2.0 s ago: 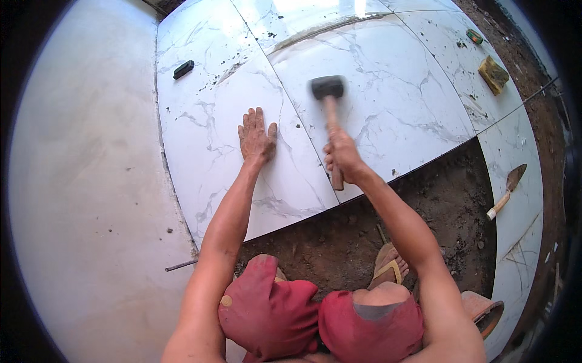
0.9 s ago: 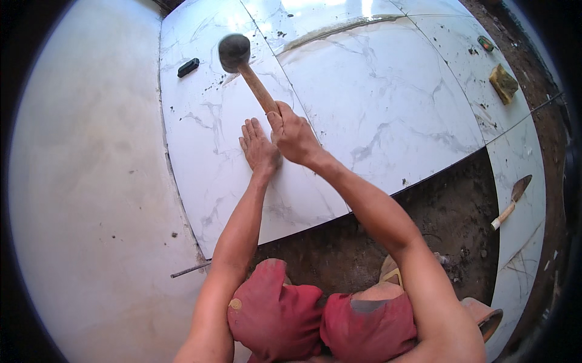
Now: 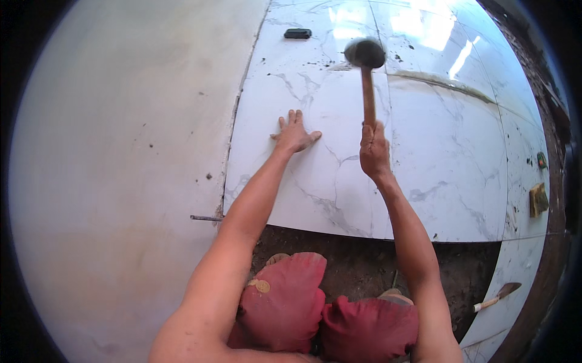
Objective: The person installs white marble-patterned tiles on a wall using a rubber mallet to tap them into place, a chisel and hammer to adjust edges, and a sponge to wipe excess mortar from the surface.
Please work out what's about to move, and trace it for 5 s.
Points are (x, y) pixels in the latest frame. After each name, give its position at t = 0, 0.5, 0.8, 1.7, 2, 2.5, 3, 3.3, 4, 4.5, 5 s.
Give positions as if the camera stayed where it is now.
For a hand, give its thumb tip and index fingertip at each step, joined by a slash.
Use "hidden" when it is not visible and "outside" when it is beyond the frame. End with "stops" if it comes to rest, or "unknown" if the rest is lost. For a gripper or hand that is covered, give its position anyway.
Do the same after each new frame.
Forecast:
black rubber mallet with wooden handle: (367, 83) (316, 76) (295, 77) (328, 73) (356, 77) (337, 136) (460, 204) (471, 256) (393, 245) (355, 211) (340, 210)
left hand: (319, 136)/(297, 111) (320, 139)/(295, 116) (324, 142)/(301, 116) (315, 148)/(295, 115) (315, 147)/(290, 115) (306, 159)/(289, 126) (301, 157)/(286, 125) (293, 208)/(288, 186) (283, 209)/(287, 188) (279, 192)/(267, 171) (278, 192)/(265, 172)
right hand: (365, 126)/(368, 126) (327, 100)/(322, 114) (309, 103)/(314, 109) (339, 116)/(347, 114) (355, 141)/(360, 139) (364, 209)/(377, 191) (426, 262)/(407, 242) (435, 288)/(416, 274) (394, 280)/(377, 287) (358, 253)/(363, 246) (345, 254)/(349, 242)

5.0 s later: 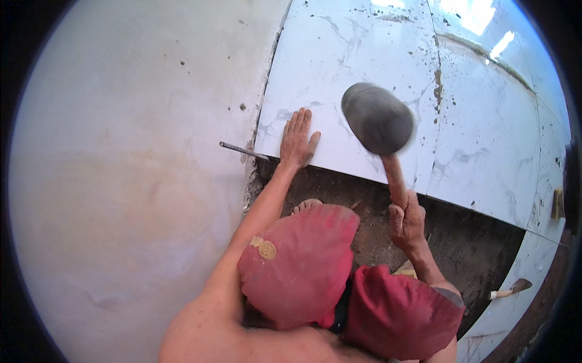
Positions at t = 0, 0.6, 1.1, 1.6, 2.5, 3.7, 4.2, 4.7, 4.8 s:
black rubber mallet with wooden handle: (389, 156) (374, 143) (355, 76) (468, 100) (402, 41) (423, 43) (480, 91) (465, 156) (437, 156)
left hand: (318, 135)/(306, 112) (318, 134)/(307, 111) (320, 134)/(306, 113) (346, 119)/(331, 96) (371, 90)/(348, 60) (356, 100)/(337, 59) (359, 109)/(347, 63) (360, 120)/(345, 71) (367, 118)/(354, 70)
right hand: (390, 205)/(395, 194) (386, 197)/(395, 187) (376, 153)/(383, 141) (431, 166)/(425, 145) (404, 72)/(403, 81) (423, 93)/(420, 101) (474, 171)/(469, 157) (433, 201)/(425, 192) (428, 197)/(425, 195)

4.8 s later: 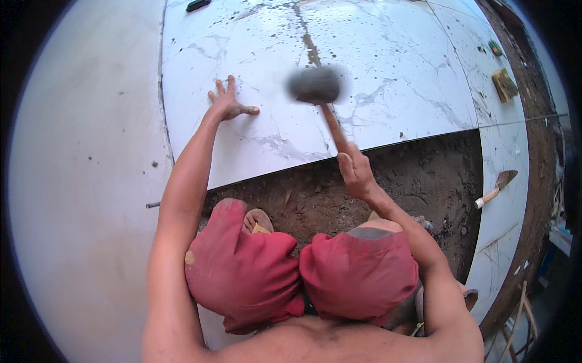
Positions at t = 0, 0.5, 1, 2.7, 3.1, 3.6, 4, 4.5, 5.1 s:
black rubber mallet with wooden handle: (326, 109) (320, 90) outside (202, 17) (211, 25) (183, 20) (232, 38) (172, 23) (245, 24)
left hand: (257, 113)/(227, 78) (251, 111)/(221, 77) (237, 100)/(206, 74) (232, 91)/(201, 72) unknown
right hand: (336, 150)/(337, 150) (342, 154)/(335, 155) (336, 43)/(308, 38) (220, 58)/(231, 54) (234, 60)/(244, 59) (219, 57)/(231, 58) (245, 63)/(254, 57) (206, 56)/(218, 56) (266, 74)/(275, 69)

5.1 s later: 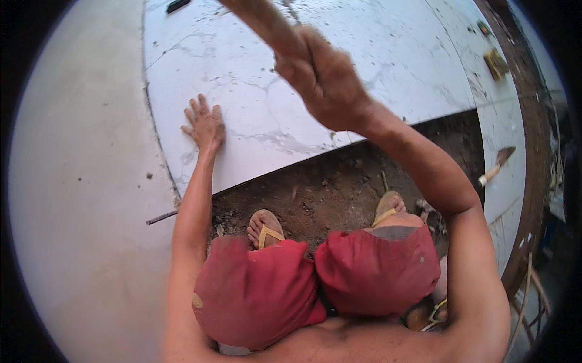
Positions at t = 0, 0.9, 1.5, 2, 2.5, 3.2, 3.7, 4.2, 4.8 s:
black rubber mallet with wooden handle: (255, 14) (285, 140) (299, 130) (330, 148) (276, 113) outside outside (244, 20) (239, 86)
right hand: (282, 69)/(287, 64) (318, 174)/(322, 169) (326, 173)/(325, 159) (364, 191)/(371, 169) (298, 159)/(300, 141) (218, 66)/(231, 58) (230, 42)/(246, 33) (236, 66)/(250, 64) (243, 158)/(258, 150)

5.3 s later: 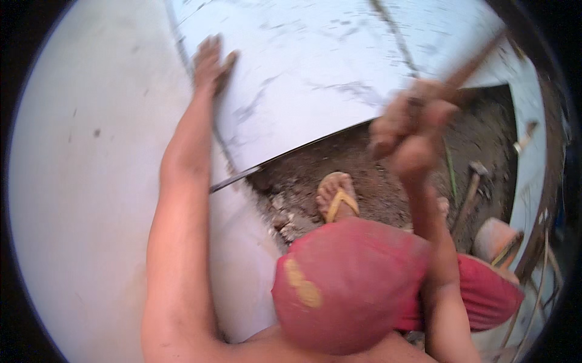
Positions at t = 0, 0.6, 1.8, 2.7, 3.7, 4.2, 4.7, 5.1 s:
black rubber mallet with wooden handle: (477, 59) (366, 85) (387, 192) stops
metal ball-peen hammer: (471, 192) (471, 192) (471, 192) (472, 193) (286, 145) (285, 151) (324, 135) (358, 128)
short steel chisel: hidden hidden (485, 207) (257, 124) (249, 150) (245, 152) (204, 112) (296, 199)
left hand: (240, 52)/(220, 34) (242, 45)/(225, 29) (420, 182)/(423, 168) (257, 122)/(250, 123) (247, 161)/(250, 153) (245, 160)/(245, 152) (211, 115)/(209, 105) (282, 202)/(287, 192)
right hand: (428, 110)/(394, 124) (372, 125)/(360, 135) (469, 205)/(477, 203) (466, 206)/(469, 210) (310, 169)/(306, 161) (314, 176)/(308, 168) (352, 181)/(343, 155) (384, 191)/(376, 164)

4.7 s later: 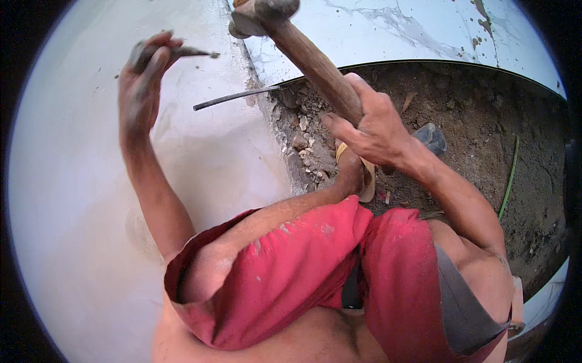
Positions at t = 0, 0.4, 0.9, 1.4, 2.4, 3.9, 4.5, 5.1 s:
metal ball-peen hammer: (309, 62) (330, 57) (308, 30) (360, 137) (317, 130) (328, 125) (332, 126) (341, 165)
short steel chisel: (173, 53) (289, 121) (300, 102) (286, 90) (275, 102) (274, 111) (277, 109) (268, 104)
left hand: (169, 58)/(178, 46) (287, 125)/(292, 115) (305, 102)/(303, 96) (292, 90)/(291, 83) (283, 102)/(279, 96) (279, 107)/(273, 109) (284, 115)/(281, 110) (274, 99)/(267, 96)
right hand: (325, 122)/(332, 87) (346, 148)/(349, 108) (295, 98)/(301, 78) (324, 162)/(334, 151) (308, 169)/(315, 159) (313, 165)/(321, 151) (318, 170)/(326, 157) (307, 187)/(313, 177)

